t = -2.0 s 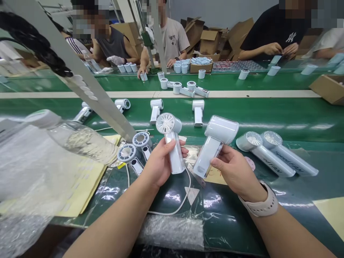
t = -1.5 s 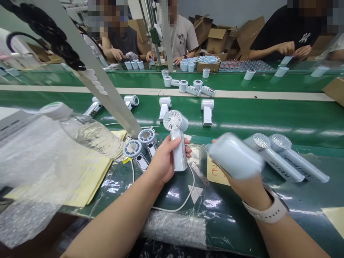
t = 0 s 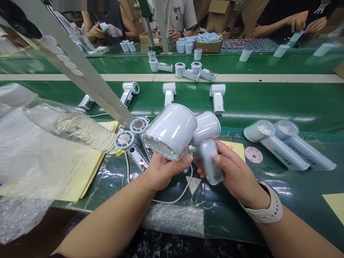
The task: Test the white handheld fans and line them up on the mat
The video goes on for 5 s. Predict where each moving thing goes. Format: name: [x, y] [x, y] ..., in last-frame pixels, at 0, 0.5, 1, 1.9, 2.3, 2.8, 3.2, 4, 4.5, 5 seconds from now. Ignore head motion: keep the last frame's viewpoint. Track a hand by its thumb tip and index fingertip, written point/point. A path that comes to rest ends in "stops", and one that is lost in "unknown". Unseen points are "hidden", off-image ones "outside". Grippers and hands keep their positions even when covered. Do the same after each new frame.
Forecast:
white handheld fan: [173, 136] [176, 139] [184, 140] [168, 131] [167, 130] [168, 129] [164, 128] [166, 127] [168, 123] [167, 124]
white handheld fan: [208, 144] [210, 147] [212, 150] [259, 136] [216, 130] [224, 135] [217, 131] [221, 151] [222, 132] [208, 130]
right hand: [209, 154]/[199, 147] [211, 153]/[200, 147] [208, 147]/[200, 150] [215, 147]/[213, 141] [208, 143]/[210, 136] [218, 152]/[211, 143] [208, 143]/[210, 133] [207, 151]/[207, 140] [204, 150]/[202, 141] [205, 150]/[203, 143]

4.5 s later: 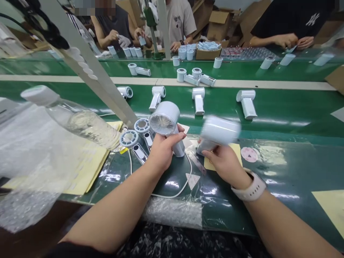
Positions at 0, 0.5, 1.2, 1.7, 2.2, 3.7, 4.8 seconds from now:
white handheld fan: [168, 125] [168, 127] [168, 131] [166, 131] [168, 130] [192, 137] [185, 175]
white handheld fan: [218, 134] [204, 133] [207, 137] [204, 129] [206, 134] [221, 141] [232, 163]
left hand: [184, 137]/[179, 133] [184, 137]/[181, 133] [185, 139]/[182, 134] [184, 139]/[180, 134] [185, 138]/[181, 134] [194, 149]/[192, 132] [197, 177]/[197, 168]
right hand: [201, 151]/[200, 143] [202, 151]/[201, 145] [201, 157]/[198, 146] [205, 149]/[206, 141] [199, 153]/[200, 140] [230, 137]/[215, 125] [233, 169]/[238, 146]

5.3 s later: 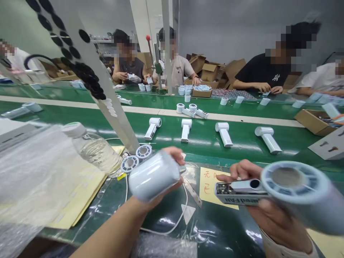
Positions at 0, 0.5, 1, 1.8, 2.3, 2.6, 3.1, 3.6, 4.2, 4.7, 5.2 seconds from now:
white handheld fan: [156, 176] [191, 178] [201, 209] [220, 166] outside outside hidden hidden hidden hidden hidden
white handheld fan: [279, 192] [203, 170] [229, 197] [242, 183] outside outside hidden hidden hidden hidden hidden
white handheld fan: [268, 138] [268, 138] [268, 138] [268, 138] [268, 138] [300, 119] [180, 138] [161, 155] [158, 153] [158, 156] [158, 157]
white handheld fan: [224, 134] [224, 134] [224, 134] [224, 134] [224, 134] [224, 134] [189, 132] [154, 166] [147, 159] [132, 164] [133, 165]
white charging cable: [164, 233] [164, 233] [164, 233] [164, 233] [164, 233] [164, 233] [164, 233] [168, 230] [168, 231] [169, 240] [168, 248]
left hand: [185, 181]/[180, 157] [185, 167]/[190, 157] [173, 165]/[181, 147] [186, 161]/[184, 149] unknown
right hand: [256, 194]/[241, 164] [199, 181]/[198, 158] [240, 207]/[191, 197] [231, 199]/[215, 163] [331, 164]/[331, 152] [255, 137]/[259, 136] [210, 155]/[212, 146] [182, 174]/[179, 171] [184, 176]/[182, 182] [172, 190]/[172, 201] [171, 193]/[172, 204]

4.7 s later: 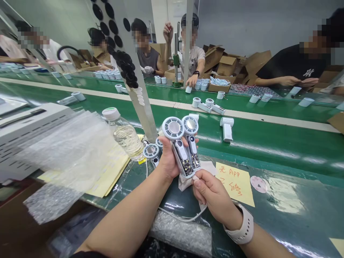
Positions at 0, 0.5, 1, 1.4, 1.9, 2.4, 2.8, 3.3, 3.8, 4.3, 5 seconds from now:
white handheld fan: [178, 145] [178, 147] [182, 150] [179, 148] [186, 149] [210, 170] [210, 170] [205, 166] [205, 164] [202, 167] [186, 164]
white handheld fan: [192, 140] [193, 142] [194, 142] [192, 142] [197, 145] [224, 157] [226, 155] [223, 159] [220, 162] [217, 165] [210, 168]
white charging cable: [188, 220] [189, 226] [187, 223] [187, 223] [185, 214] stops
left hand: [159, 136]/[187, 147] [159, 135]/[185, 148] [162, 144]/[191, 153] [162, 137]/[188, 150] [168, 139]/[191, 153] [211, 160]/[220, 185] [210, 162]/[217, 189] [211, 161]/[215, 176] [209, 163]/[214, 169] [187, 145]/[206, 174] [172, 141]/[191, 175]
right hand: [193, 177]/[191, 188] [193, 179]/[192, 190] [199, 168]/[200, 186] [198, 169]/[198, 183] [212, 164]/[212, 161] [210, 171]/[215, 176] [213, 173]/[215, 177] [210, 172]/[214, 176] [216, 166]/[219, 177] [227, 166]/[231, 161] [245, 157]/[240, 168]

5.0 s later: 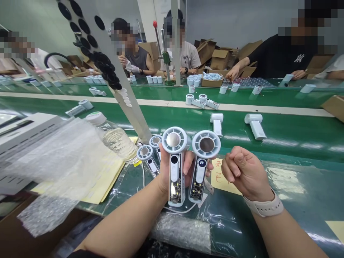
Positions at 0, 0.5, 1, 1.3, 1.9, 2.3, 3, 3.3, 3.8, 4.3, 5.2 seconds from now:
white handheld fan: [175, 163] [175, 167] [184, 170] [184, 166] [194, 155] [189, 142] [197, 149] [195, 149] [193, 148] [194, 150] [176, 149]
white handheld fan: [202, 165] [201, 169] [199, 167] [201, 165] [199, 131] [223, 149] [219, 153] [219, 154] [222, 155] [219, 155] [197, 149]
white handheld fan: [255, 126] [255, 126] [255, 124] [227, 124] [227, 147] stops
white handheld fan: [217, 124] [217, 124] [217, 124] [213, 124] [210, 137] [206, 152] stops
white wiping cloth: [190, 177] [190, 177] [190, 177] [190, 177] [190, 177] [190, 177] [190, 177] [190, 177] [190, 177] [190, 177] [189, 185]
left hand: [160, 142]/[183, 174] [158, 143]/[182, 175] [165, 148]/[193, 177] [166, 147]/[193, 174] [193, 172]/[204, 155] [192, 143]/[194, 146] [205, 165]/[204, 153] [204, 163]/[201, 151] [201, 154]/[198, 150] [202, 154]/[201, 154] [164, 136]/[186, 146]
right hand: [234, 151]/[231, 162] [259, 144]/[261, 137] [244, 131]/[248, 130] [218, 134]/[222, 132] [203, 171]/[196, 151] [213, 163]/[214, 154] [213, 161]/[211, 157] [213, 161]/[210, 160] [217, 157]/[212, 161] [215, 157]/[211, 159] [199, 169]/[193, 167]

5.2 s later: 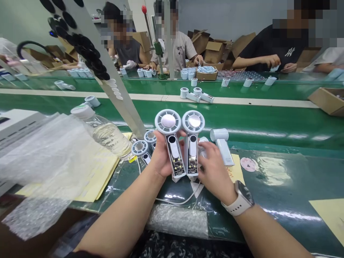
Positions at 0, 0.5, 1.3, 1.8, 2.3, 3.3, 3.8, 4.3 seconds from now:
white handheld fan: [172, 142] [180, 149] [196, 165] [196, 163] [207, 185] [192, 162] [186, 153] [178, 152]
white handheld fan: [192, 141] [200, 150] [212, 170] [214, 169] [222, 194] [213, 168] [204, 151] [199, 142]
white wiping cloth: [185, 177] [197, 173] [224, 163] [247, 145] [240, 176] [240, 153] [220, 167] [175, 186]
left hand: [158, 128]/[182, 139] [168, 136]/[190, 149] [187, 147]/[203, 171] [191, 141]/[203, 171] [209, 160]/[217, 185] [184, 143]/[197, 173] [174, 143]/[194, 161] [172, 151]/[190, 151]
right hand: [196, 161]/[189, 160] [198, 160]/[190, 160] [217, 150]/[209, 136] [254, 132]/[229, 136] [215, 168]/[205, 153] [246, 131]/[223, 132] [212, 147]/[204, 140] [202, 163]/[194, 140]

